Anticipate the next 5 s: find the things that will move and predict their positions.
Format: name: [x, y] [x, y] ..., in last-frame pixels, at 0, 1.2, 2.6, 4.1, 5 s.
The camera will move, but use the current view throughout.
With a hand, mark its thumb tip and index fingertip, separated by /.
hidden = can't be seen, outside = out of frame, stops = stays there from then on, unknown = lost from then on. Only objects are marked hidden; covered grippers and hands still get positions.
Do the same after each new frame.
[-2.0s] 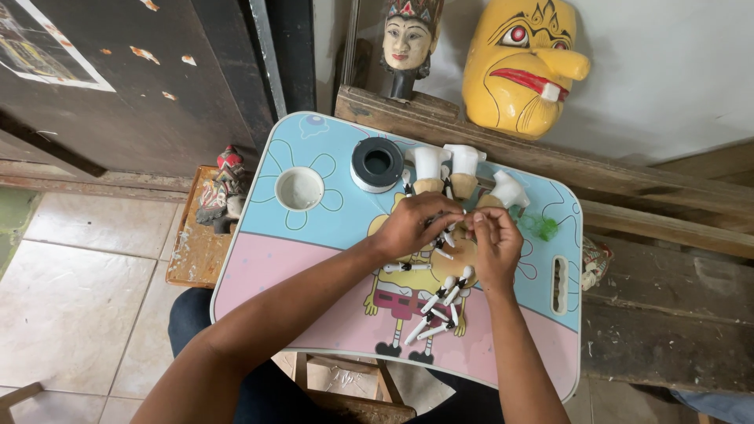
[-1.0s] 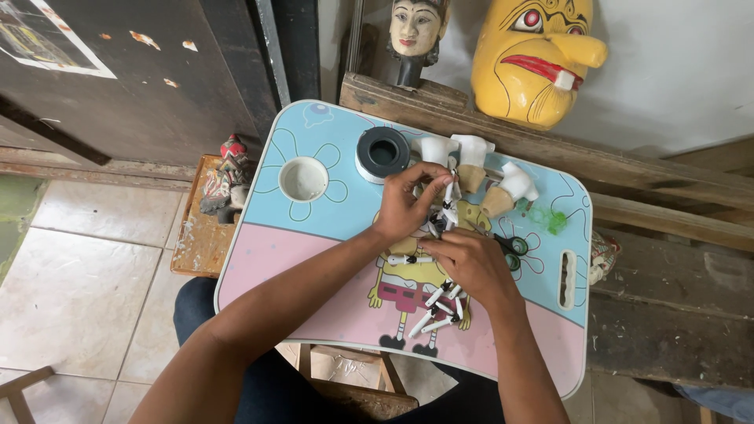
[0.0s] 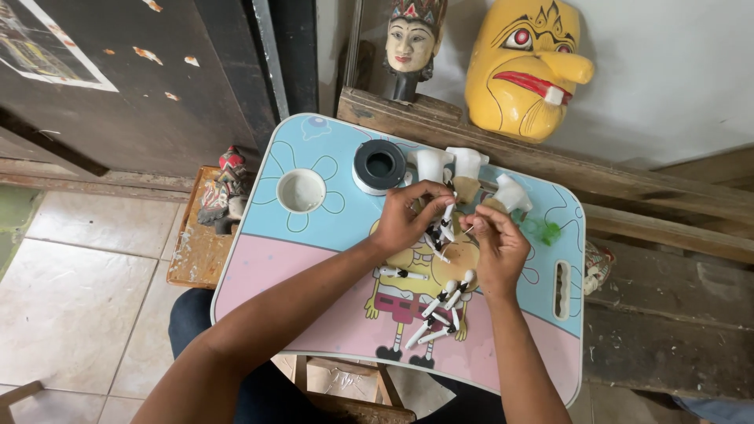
short white string: [468, 230] [467, 215] [466, 215] [465, 217] [475, 208]
left hand: [454, 197]/[454, 194] [458, 203]/[457, 200] [464, 218]/[465, 213] [464, 216]/[461, 214] [462, 202]/[458, 200]
right hand: [478, 220]/[477, 210] [478, 216]/[471, 215] [474, 219]/[471, 210] [466, 220]/[463, 217] [498, 216]/[495, 212]

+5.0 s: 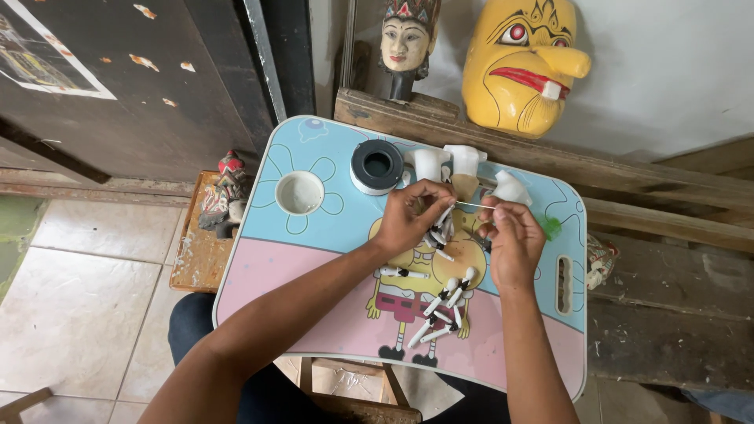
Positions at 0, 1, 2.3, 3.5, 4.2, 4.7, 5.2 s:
left hand: [460, 199]/[456, 197] [461, 206]/[459, 203] [467, 214]/[463, 208] [463, 215]/[459, 208] stops
right hand: [498, 211]/[494, 208] [466, 211]/[464, 208] [463, 217]/[460, 215] [460, 219]/[456, 213] [494, 211]/[488, 208] [471, 214]/[466, 210] [464, 225]/[462, 222]

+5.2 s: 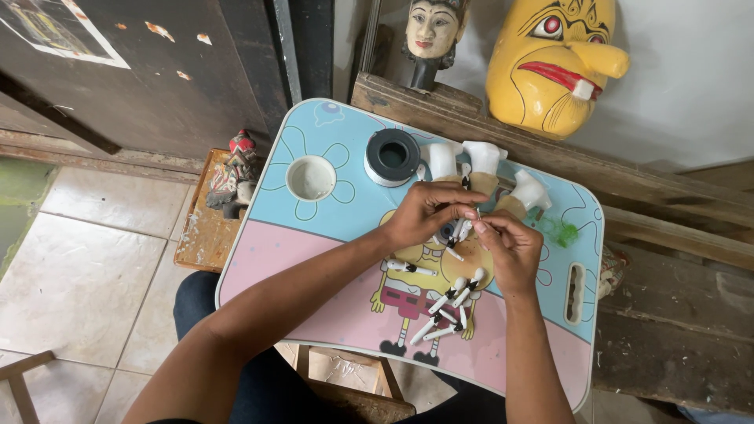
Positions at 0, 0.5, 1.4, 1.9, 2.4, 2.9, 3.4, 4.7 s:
left hand: [476, 211]/[487, 194] [476, 210]/[486, 203] [481, 216]/[492, 208] [474, 204]/[477, 203] [468, 194]/[471, 194] [471, 196]/[471, 195] [476, 208]/[478, 207] [480, 208]/[482, 191]
right hand: [478, 225]/[476, 222] [480, 222]/[476, 220] [480, 221]/[483, 217] [487, 211]/[485, 208] [489, 209]/[484, 206] [492, 210]/[490, 206] [484, 210]/[485, 206] [489, 202]/[486, 200]

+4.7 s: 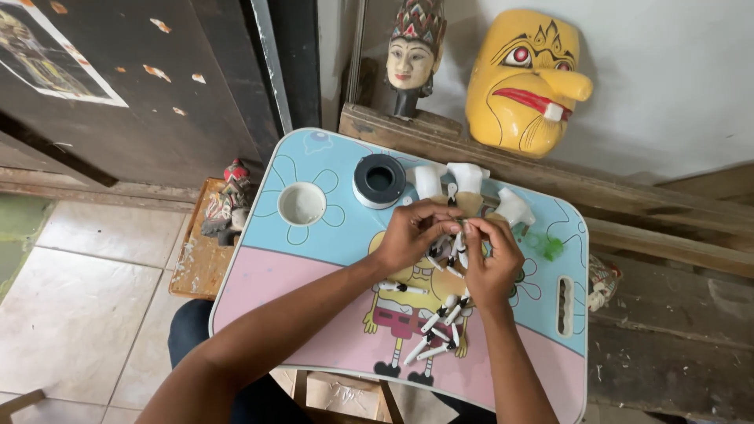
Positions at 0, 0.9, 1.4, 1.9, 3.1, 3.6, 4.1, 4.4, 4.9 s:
left hand: [464, 227]/[464, 211] [459, 227]/[462, 222] [458, 227]/[459, 223] [457, 228]/[458, 224] [459, 229]/[458, 228] [462, 231]/[466, 228] [459, 232]/[463, 228] [461, 232]/[466, 225] [453, 224]/[457, 220]
right hand: [472, 221]/[469, 219] [470, 229]/[471, 225] [465, 228]/[468, 223] [467, 227]/[472, 224] [469, 233]/[461, 235] [469, 231]/[462, 225] stops

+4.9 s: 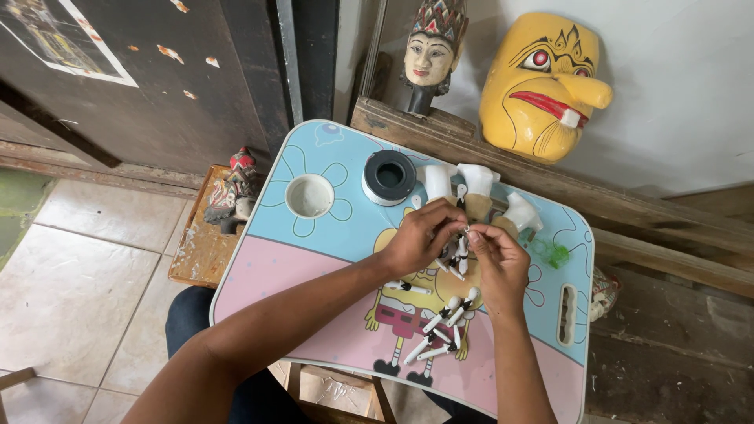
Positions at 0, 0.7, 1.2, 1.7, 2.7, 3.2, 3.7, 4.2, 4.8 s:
right hand: [473, 233]/[472, 227] [477, 233]/[482, 223] [479, 232]/[485, 223] [476, 232]/[483, 224] [492, 230]/[495, 223] [475, 233]/[472, 227] [477, 234]/[474, 230] [478, 229]/[478, 224] [483, 226]/[482, 225]

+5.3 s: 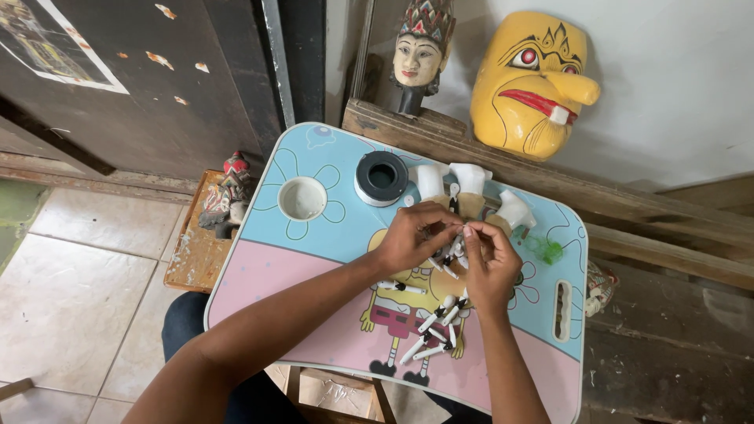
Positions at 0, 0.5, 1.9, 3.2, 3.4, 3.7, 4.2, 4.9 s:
right hand: [469, 230]/[468, 226] [467, 233]/[472, 228] [482, 227]/[490, 223] [471, 231]/[480, 224] stops

